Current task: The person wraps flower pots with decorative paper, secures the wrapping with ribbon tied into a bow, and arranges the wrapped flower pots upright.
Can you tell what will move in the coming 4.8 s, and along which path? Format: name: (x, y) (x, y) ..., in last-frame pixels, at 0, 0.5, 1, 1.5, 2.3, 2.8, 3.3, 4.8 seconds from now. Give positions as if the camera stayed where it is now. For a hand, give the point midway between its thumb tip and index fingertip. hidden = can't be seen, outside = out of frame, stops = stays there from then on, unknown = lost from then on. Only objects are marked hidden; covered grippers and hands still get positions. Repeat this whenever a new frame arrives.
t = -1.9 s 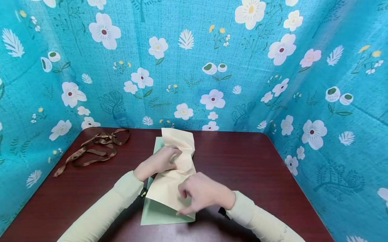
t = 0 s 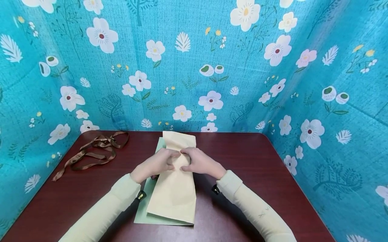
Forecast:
cream and green wrapping paper: (175, 177) (174, 175) (178, 164) (179, 163) (179, 162) (179, 162) (178, 162) (187, 160)
small flower pot with roses: hidden (165, 152) (169, 151) (172, 149) (171, 150) (171, 150) (170, 150) (182, 146)
left hand: (181, 164) (177, 161) (178, 166) (177, 167) (177, 169) (178, 163) (175, 170) (184, 166)
right hand: (182, 161) (185, 162) (186, 163) (188, 167) (189, 163) (189, 165) (188, 166) (199, 163)

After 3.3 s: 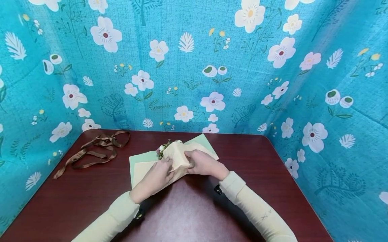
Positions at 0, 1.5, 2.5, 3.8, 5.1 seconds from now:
cream and green wrapping paper: (179, 163) (188, 161) (189, 161) (190, 161) (184, 162)
small flower pot with roses: (171, 151) (183, 147) stops
left hand: (176, 171) (185, 167) (189, 164) (191, 160) (187, 162)
right hand: (189, 166) (200, 164) (199, 160) (201, 160) (192, 159)

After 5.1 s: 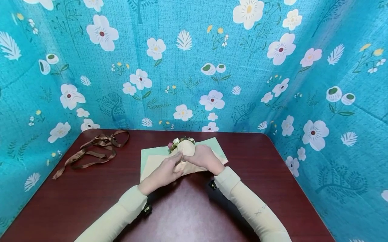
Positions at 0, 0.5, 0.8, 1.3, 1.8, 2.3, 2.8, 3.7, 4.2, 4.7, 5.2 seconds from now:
left hand: (186, 162) (176, 163) (157, 161) (146, 164) (147, 165) (152, 167) (151, 168) (167, 164) (169, 158) (174, 157) (175, 155)

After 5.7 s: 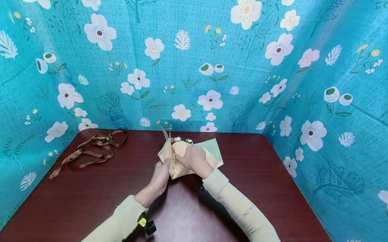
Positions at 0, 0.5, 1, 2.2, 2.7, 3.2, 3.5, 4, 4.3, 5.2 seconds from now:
cream and green wrapping paper: (183, 160) (184, 160) (184, 160) (185, 159) (186, 156) (187, 157) (188, 157) (189, 157) (190, 157) (192, 157)
left hand: (175, 155) (177, 155) (181, 154) (180, 156) (189, 159) (190, 163) (190, 165) (190, 163) (191, 161) (194, 162)
right hand: (186, 157) (186, 158) (189, 158) (193, 164) (192, 165) (192, 165) (192, 166) (191, 165) (193, 165) (197, 168)

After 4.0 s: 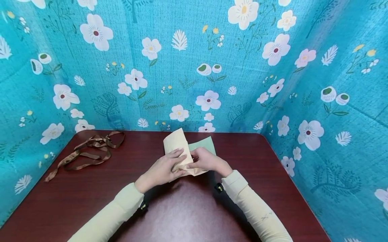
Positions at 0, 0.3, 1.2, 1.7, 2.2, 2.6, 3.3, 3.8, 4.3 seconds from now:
cream and green wrapping paper: (187, 157) (188, 157) (190, 158) (194, 159) stops
right hand: (189, 165) (191, 166) (195, 168) (209, 159) (210, 155) (215, 154) (216, 155) (216, 157) (215, 158)

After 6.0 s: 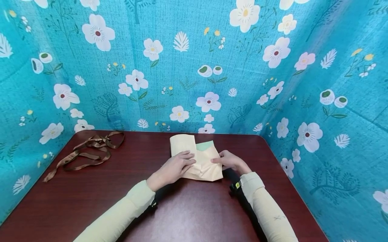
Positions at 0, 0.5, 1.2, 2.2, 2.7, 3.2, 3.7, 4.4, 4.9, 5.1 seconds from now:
cream and green wrapping paper: (196, 160) (195, 159) (197, 159) (197, 160) (197, 159) (197, 159) (195, 158) (190, 157) stops
right hand: (215, 162) (211, 156) (216, 163) (222, 171) (217, 162) (217, 160) (212, 154) (201, 150) (199, 150) (198, 150)

